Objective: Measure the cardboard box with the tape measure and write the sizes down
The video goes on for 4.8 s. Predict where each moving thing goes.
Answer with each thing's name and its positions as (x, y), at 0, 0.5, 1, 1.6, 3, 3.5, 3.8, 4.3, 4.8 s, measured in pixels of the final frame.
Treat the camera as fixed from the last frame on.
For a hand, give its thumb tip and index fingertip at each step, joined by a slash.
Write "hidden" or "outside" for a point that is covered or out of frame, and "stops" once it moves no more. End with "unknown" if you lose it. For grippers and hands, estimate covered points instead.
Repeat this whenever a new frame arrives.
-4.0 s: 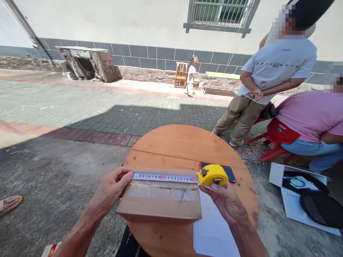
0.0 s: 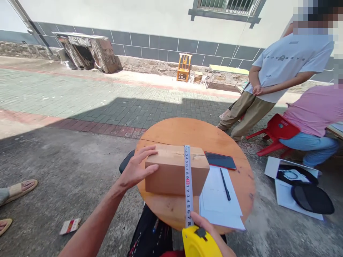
brown cardboard box: (176, 170) (177, 150) stops
yellow tape measure: hidden (200, 200) (187, 172) (187, 175) (194, 204) (179, 142) (182, 142) stops
black pen: (225, 184) (225, 184) (225, 184) (225, 184) (225, 184) (225, 184) (225, 184) (226, 179) (273, 199)
left hand: (158, 164)/(158, 153) (157, 151)/(154, 143) (157, 158)/(156, 150) (157, 158)/(156, 151) (165, 194)/(170, 185) (169, 193)/(170, 186) (169, 193)/(170, 186) (175, 200)/(177, 191) (223, 204)/(229, 205)

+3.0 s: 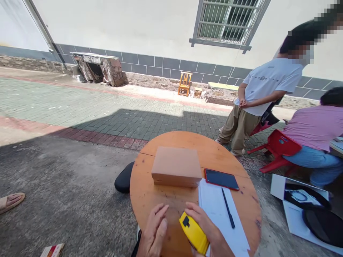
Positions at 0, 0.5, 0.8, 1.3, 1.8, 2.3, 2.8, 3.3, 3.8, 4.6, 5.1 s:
yellow tape measure: (193, 232) (178, 158) (181, 158) stops
black pen: (228, 208) (228, 208) (228, 208) (228, 200) (280, 228) (253, 201) (246, 193) (250, 199) (242, 193) stops
left hand: (162, 218)/(167, 207) (166, 216)/(167, 208) (166, 216)/(167, 207) (173, 225)/(175, 214) (226, 232)/(233, 233) (225, 209)/(228, 203) (226, 209)/(227, 201) (225, 209)/(227, 201) stops
right hand: (193, 243)/(183, 211) (175, 168)/(173, 152) (209, 173)/(207, 166) (228, 206)/(225, 199) (265, 217)/(262, 212) (239, 192)/(235, 189) (235, 186)/(232, 186) (233, 191)/(232, 190) (228, 187)/(226, 188) stops

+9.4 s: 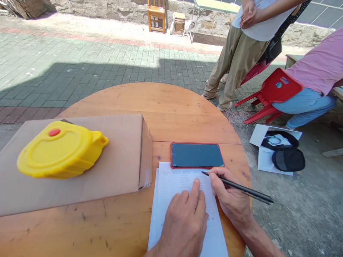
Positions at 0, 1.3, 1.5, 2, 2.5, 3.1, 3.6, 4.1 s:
black pen: (237, 187) (249, 188) (237, 195) (236, 213) (243, 226) (219, 235) stops
left hand: (198, 209)/(202, 193) (198, 209)/(202, 193) (199, 209)/(203, 194) (201, 211)/(203, 197) outside outside outside outside
right hand: (212, 173)/(209, 177) (221, 172)/(217, 171) (216, 174)/(215, 166) (216, 175)/(213, 165) (220, 183)/(213, 175) (225, 236)/(218, 214) (217, 213)/(209, 201) (197, 227)/(195, 204)

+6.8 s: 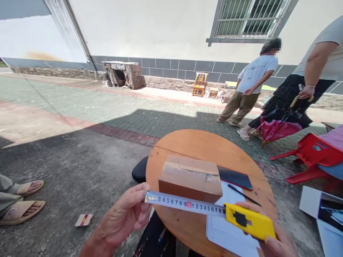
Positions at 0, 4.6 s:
brown cardboard box: (190, 179) (190, 157)
left hand: (150, 191)/(145, 202) (169, 157)/(167, 150)

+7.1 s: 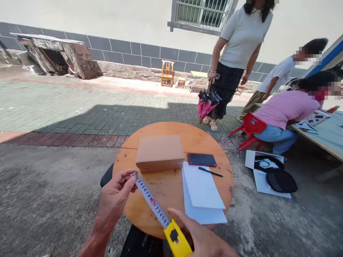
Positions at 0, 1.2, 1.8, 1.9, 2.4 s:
yellow tape measure: (178, 241) (161, 146) stops
black pen: (210, 172) (210, 172) (210, 172) (210, 172) (228, 169)
left hand: (141, 177)/(139, 173) (159, 221)/(162, 215) (204, 189)/(207, 182) (210, 200)/(213, 191) (202, 211)/(205, 201)
right hand: outside/(167, 217) (187, 147)/(188, 140) (214, 195)/(208, 193) (219, 184)/(212, 182) (231, 173)/(226, 171)

